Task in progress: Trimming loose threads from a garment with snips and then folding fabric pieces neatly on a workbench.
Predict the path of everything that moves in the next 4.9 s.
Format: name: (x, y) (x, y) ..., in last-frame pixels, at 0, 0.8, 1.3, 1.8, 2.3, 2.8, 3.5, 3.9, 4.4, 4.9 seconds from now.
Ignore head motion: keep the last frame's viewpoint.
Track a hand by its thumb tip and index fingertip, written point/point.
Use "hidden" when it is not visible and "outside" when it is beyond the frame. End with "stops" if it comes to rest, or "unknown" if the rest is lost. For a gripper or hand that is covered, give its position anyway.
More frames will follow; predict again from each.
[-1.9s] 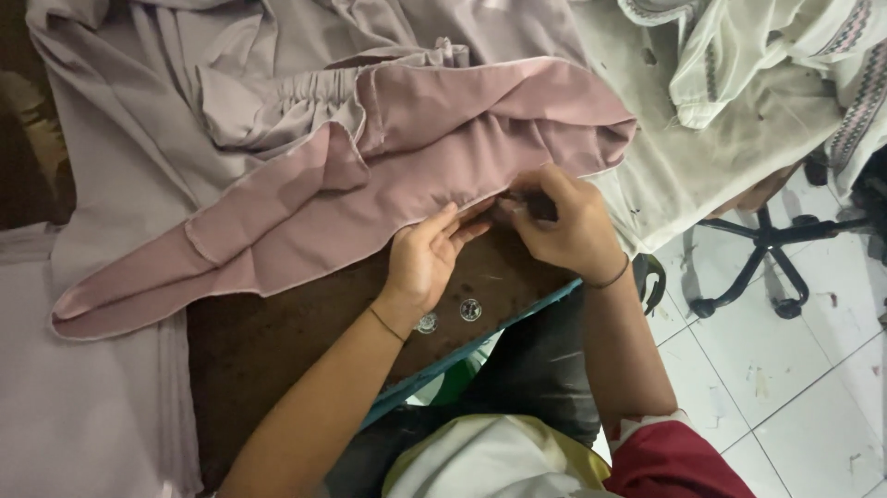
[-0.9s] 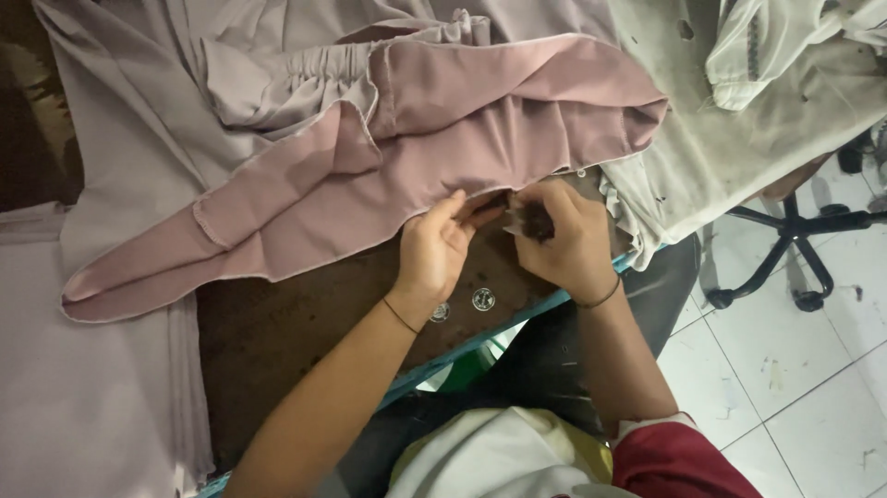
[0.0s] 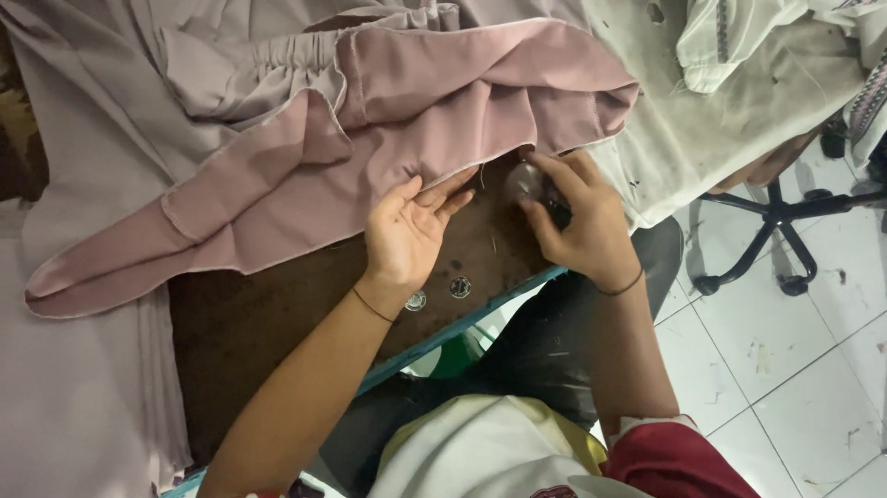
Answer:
mauve satin garment: (346, 111) (344, 113) (347, 111) (350, 114) (348, 111) (348, 111) (348, 112) (348, 113) (349, 113) (326, 93)
blue-handled thread snips: (538, 190) (509, 178) (504, 178) (527, 211) (539, 206) (542, 204) (541, 201) (544, 200) (542, 196) (620, 162)
left hand: (415, 178)/(452, 168) (420, 180)/(452, 165) (423, 183)/(454, 166) (426, 183)/(456, 167) (425, 185)/(453, 172) (425, 186)/(455, 171) (429, 188)/(455, 173) (430, 185)/(459, 168) (444, 189)/(474, 186) (440, 351)/(449, 347)
right hand: (522, 201)/(527, 157) (525, 177)/(511, 153) (521, 184)/(511, 159) (501, 226)/(518, 243) (502, 207)/(520, 224) (506, 204)/(518, 222) (509, 200)/(513, 214) (512, 198)/(512, 214) (515, 204)/(523, 212) (590, 154)/(623, 135)

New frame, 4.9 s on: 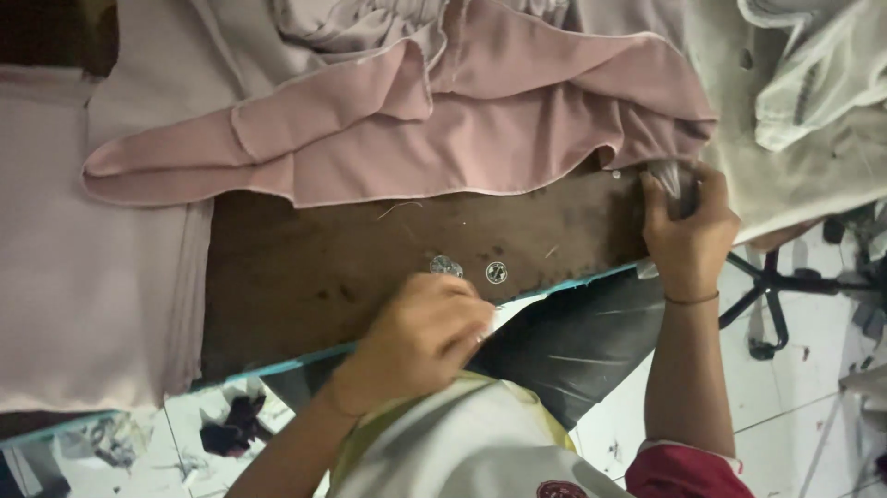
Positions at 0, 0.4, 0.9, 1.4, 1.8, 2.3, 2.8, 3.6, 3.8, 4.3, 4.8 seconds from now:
mauve satin garment: (409, 69) (409, 69) (409, 69) (409, 69) (411, 21) (396, 28) (404, 32) (524, 97) (517, 97) (513, 122) (521, 122)
blue-handled thread snips: (678, 194) (695, 199) (696, 196) (707, 197) (740, 186) (671, 92) (742, 157) outside outside (782, 184) (747, 136)
left hand: (484, 326)/(491, 325) (254, 269)/(249, 244) (347, 248)/(322, 207) (201, 219)/(109, 140) (156, 199)/(138, 171) (186, 204)/(158, 137) (109, 216)/(111, 194) (456, 382)/(393, 417) (584, 334)/(541, 336) outside outside
right hand: (651, 178)/(688, 168) (672, 199)/(692, 165) (678, 192)/(683, 182) (646, 215)/(699, 176) (717, 176)/(728, 165) (635, 98)/(663, 67) (715, 149)/(733, 153) outside (844, 68)/outside (754, 174)/(782, 162) (730, 142)/(750, 118)

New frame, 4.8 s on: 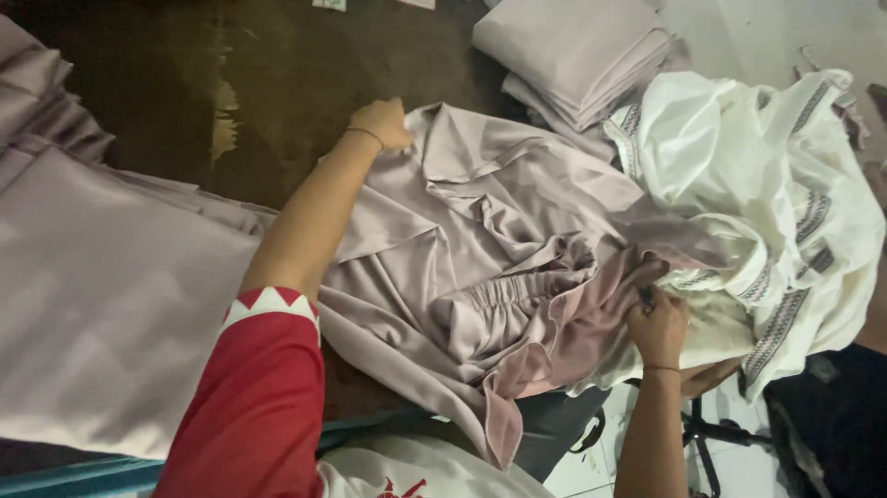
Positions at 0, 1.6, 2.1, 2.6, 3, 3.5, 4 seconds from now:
mauve satin garment: (492, 263) (493, 258) (488, 190) (483, 96) (432, 219) (421, 228) (429, 238)
left hand: (413, 136)/(396, 116) (356, 210)/(357, 165) unknown
right hand: (636, 303)/(648, 288) (523, 372)/(536, 314) unknown

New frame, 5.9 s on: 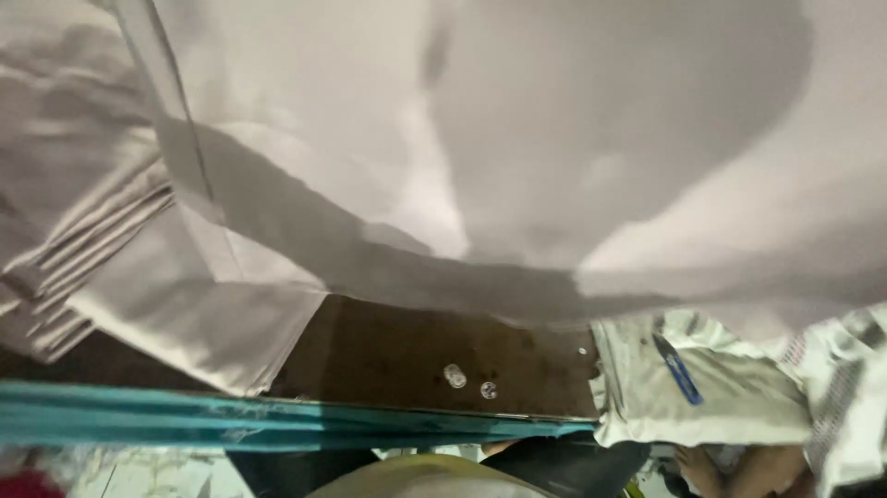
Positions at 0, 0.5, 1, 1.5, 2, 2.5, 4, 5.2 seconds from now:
mauve satin garment: hidden hidden (479, 158) (466, 242) (453, 286) (476, 288) (486, 269) (447, 280)

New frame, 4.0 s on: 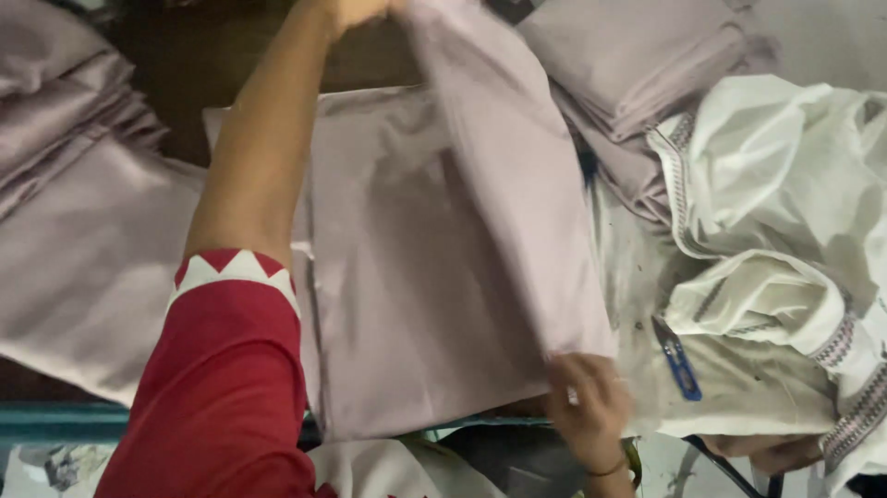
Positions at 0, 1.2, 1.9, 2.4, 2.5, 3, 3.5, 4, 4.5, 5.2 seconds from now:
mauve satin garment: (430, 242) (394, 250) (420, 241) (445, 250) (423, 252) (360, 257) (411, 253) stops
left hand: (374, 30)/(373, 33) (308, 120)/(303, 98) (309, 141)/(299, 140) (234, 167)/(238, 163) (224, 145)/(239, 142) (92, 57)/(95, 67) (359, 68)/(338, 57) (416, 405)/(437, 376) (462, 413)/(469, 405) (337, 176)/(343, 171)
right hand: (569, 370)/(557, 359) (549, 346)/(581, 333) (630, 290)/(644, 305) (437, 464)/(470, 388) (450, 433)/(444, 414) (452, 453)/(454, 449) (518, 388)/(510, 381) (557, 375)/(564, 377) (562, 336)/(578, 330) (466, 151)/(472, 181)

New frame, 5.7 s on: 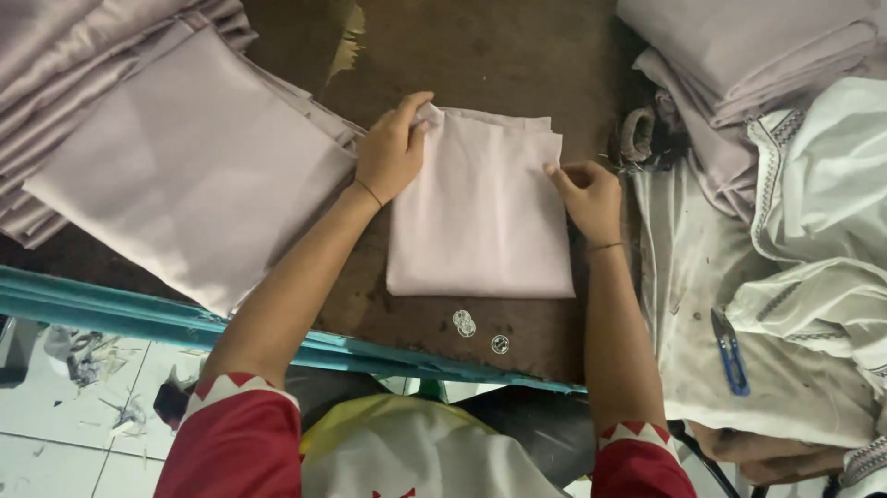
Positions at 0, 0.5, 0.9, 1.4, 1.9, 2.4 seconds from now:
left hand: (421, 127)/(429, 96) (410, 128)/(409, 99) (405, 141)/(396, 105) (424, 181)/(401, 163) (422, 185)/(413, 156) (416, 196)/(406, 163)
right hand: (548, 168)/(563, 168) (545, 168)/(559, 172) (547, 175)/(556, 184) (522, 193)/(547, 184) (535, 210)/(549, 196) (531, 214)/(542, 206)

